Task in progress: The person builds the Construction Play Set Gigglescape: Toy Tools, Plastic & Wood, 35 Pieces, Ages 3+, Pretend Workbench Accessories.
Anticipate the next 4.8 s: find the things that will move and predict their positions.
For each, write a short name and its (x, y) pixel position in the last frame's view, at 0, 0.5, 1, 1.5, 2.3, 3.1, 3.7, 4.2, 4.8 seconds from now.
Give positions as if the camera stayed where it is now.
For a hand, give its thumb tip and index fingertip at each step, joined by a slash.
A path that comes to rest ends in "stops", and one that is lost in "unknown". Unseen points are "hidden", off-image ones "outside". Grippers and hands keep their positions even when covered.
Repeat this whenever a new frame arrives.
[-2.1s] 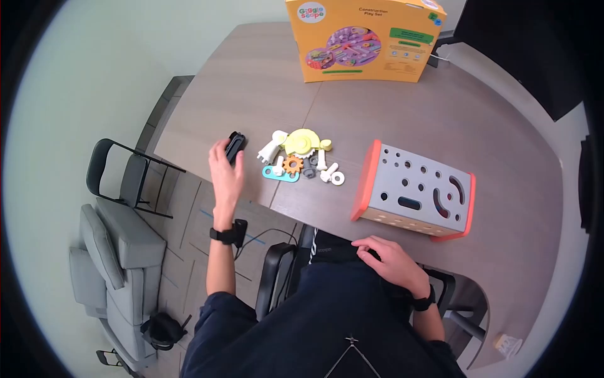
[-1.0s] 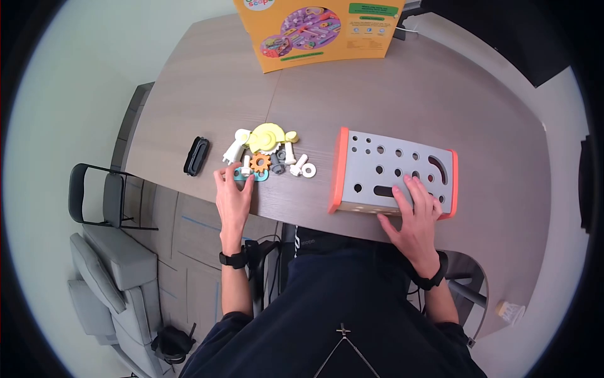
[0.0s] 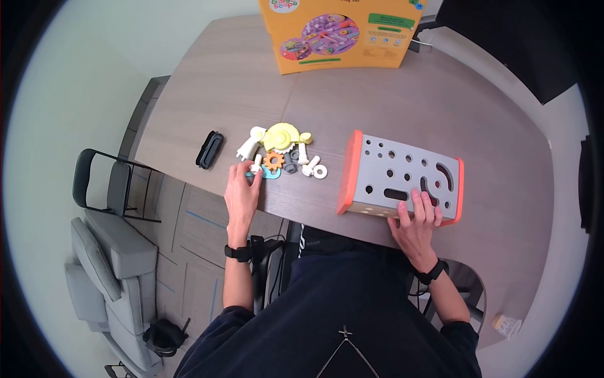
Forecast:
wooden toy toolbox with red ends and blue handle: (403, 180) (407, 174) (411, 188) (417, 177) (407, 182) stops
white plastic nut: (320, 171) (320, 171) (320, 171) (320, 171) (320, 171) (320, 171) (329, 170) (325, 167) (344, 221)
white threaded bolt: (311, 166) (311, 166) (311, 166) (311, 166) (311, 166) (311, 166) (311, 166) (313, 164) (341, 163)
left hand: (260, 172)/(250, 164) (263, 177)/(251, 162) (349, 181)/(362, 143) (358, 118)/(373, 91) (359, 202)/(349, 161) (327, 192)/(325, 182) (330, 186)/(326, 177) (325, 177)/(319, 174) (337, 228)/(331, 231)
right hand: (393, 213)/(396, 203) (399, 211)/(413, 192) (437, 210)/(451, 169) (494, 216)/(489, 173) (463, 206)/(448, 190) (440, 234)/(441, 227) (396, 227)/(394, 220) (392, 227)/(389, 220) (346, 232)/(349, 212)

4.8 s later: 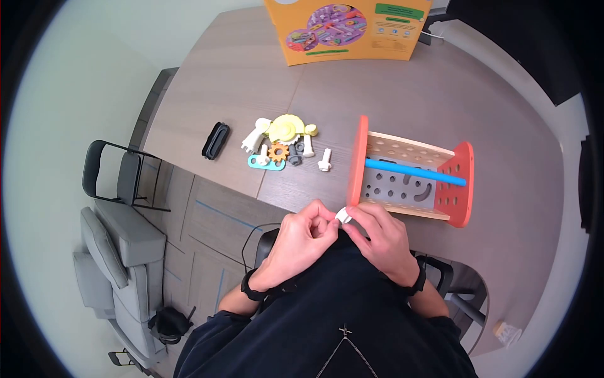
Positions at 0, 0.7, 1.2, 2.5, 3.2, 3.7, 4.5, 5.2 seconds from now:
white plastic nut: (343, 215) (394, 192) (377, 183) hidden hidden hidden hidden hidden
white threaded bolt: (263, 155) (264, 152) (285, 169) (340, 185) stops
left hand: (336, 222)/(330, 225) (272, 162)/(259, 153) (285, 181)/(281, 167) (330, 174)/(331, 191) (331, 182)/(332, 185) (334, 179)/(333, 190) (334, 176)/(333, 185) (337, 187)/(336, 187)
right hand: (345, 227)/(347, 207) (393, 206)/(398, 190) (374, 192)/(374, 184) (363, 190)/(359, 178) (361, 190)/(362, 183) stops

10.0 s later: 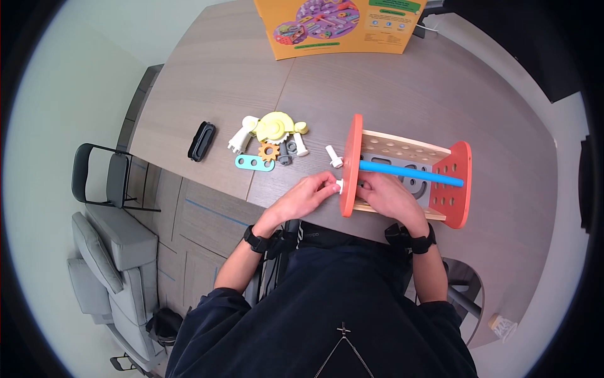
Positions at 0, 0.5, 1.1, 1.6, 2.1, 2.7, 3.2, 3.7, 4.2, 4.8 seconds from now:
wooden toy toolbox with red ends and blue handle: (407, 174) (407, 174) (405, 177) (406, 195) (447, 189) (442, 197) (441, 182) (413, 164) (396, 151) (394, 150)
white threaded bolt: (340, 186) (340, 187) (355, 189) hidden hidden (365, 137) (365, 142) (345, 133) (331, 120) (332, 120)
white threaded bolt: (334, 157) (334, 157) (334, 157) (334, 157) (334, 157) (334, 157) (334, 157) (334, 157) (321, 159) (309, 177)
left hand: (337, 186)/(335, 189) (337, 188)/(333, 192) (334, 180)/(336, 178) (337, 178)/(344, 175) (406, 255)/(392, 158) (389, 267)/(380, 160) (378, 230)/(367, 166) (350, 202)/(349, 155) (317, 179)/(326, 153) (316, 185)/(313, 178)
right hand: (354, 190)/(350, 180) (365, 187)/(364, 182) (452, 187)/(463, 163) (450, 216)/(461, 196) (500, 251)/(488, 218) (482, 241)/(478, 211) (491, 243)/(489, 202) (456, 202)/(457, 188) (439, 190)/(443, 178) (434, 211)/(438, 205)

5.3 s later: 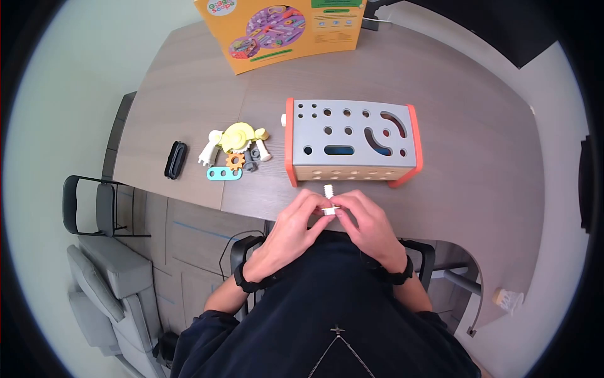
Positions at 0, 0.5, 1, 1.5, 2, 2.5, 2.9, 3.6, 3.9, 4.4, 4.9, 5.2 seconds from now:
white threaded bolt: (329, 200) (359, 196) (320, 209) (280, 173) (280, 154) stops
white split peg with round head: (263, 151) (263, 151) (263, 151) (263, 151) (262, 148) (266, 154) (287, 196) (303, 204) (305, 203) (314, 204) (335, 207) (341, 195)
orange gear: (235, 161) (235, 161) (235, 161) (235, 161) (235, 161) (235, 161) (235, 161) (236, 161) (233, 164) (292, 201) (333, 209) (342, 198)
left hand: (330, 217)/(327, 206) (354, 214)/(356, 200) (317, 226)/(316, 214) (280, 185)/(279, 177) (264, 166)/(264, 151) (270, 171)/(270, 162) (283, 214)/(280, 206) (240, 170)/(223, 155) (235, 174)/(217, 158) (287, 219)/(277, 188) (322, 230)/(322, 197) (327, 217)/(336, 178)
right hand: (338, 215)/(335, 201) (361, 213)/(362, 199) (328, 227)/(326, 212) (321, 229)/(318, 216) (322, 227)/(320, 217) (320, 225)/(316, 213) (291, 213)/(286, 196) (304, 211)/(300, 201) (307, 210)/(303, 200) (324, 207)/(313, 198) (329, 210)/(334, 190) (343, 207)/(344, 192)

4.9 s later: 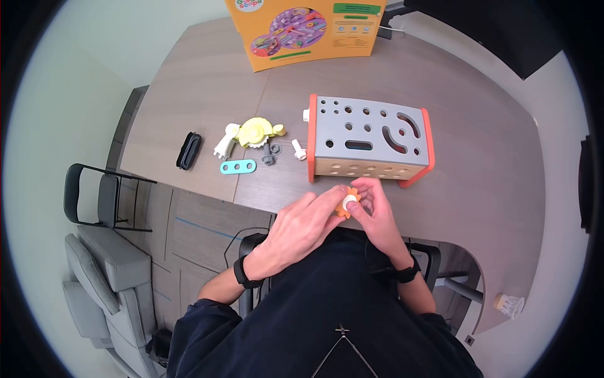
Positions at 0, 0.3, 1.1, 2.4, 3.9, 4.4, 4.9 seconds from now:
wooden toy toolbox with red ends and blue handle: (370, 138) (370, 138) (369, 139) (368, 139) (366, 168) (354, 181) (353, 182)
white plastic nut: hidden hidden hidden hidden (359, 118) (343, 136) (341, 138)
white threaded bolt: (306, 115) (306, 115) (306, 115) (306, 115) (358, 124) (343, 141) (341, 143)
white split peg with round head: (350, 201) (357, 190) (354, 174) (356, 172) (397, 157) (375, 170) (372, 172)
orange gear: (349, 202) (357, 194) (354, 175) (355, 167) hidden hidden hidden
left hand: (339, 221)/(342, 187) (344, 210)/(356, 170) (351, 183)/(346, 149) (352, 178)/(348, 150) (338, 197)/(340, 170) (325, 209)/(324, 179) (271, 164)/(268, 147)
right hand: (346, 202)/(351, 184) (359, 200)/(360, 186) (359, 185)/(364, 171) (361, 181)/(383, 138) (405, 179)/(386, 178) (390, 190)/(380, 210) (395, 192)/(385, 202)

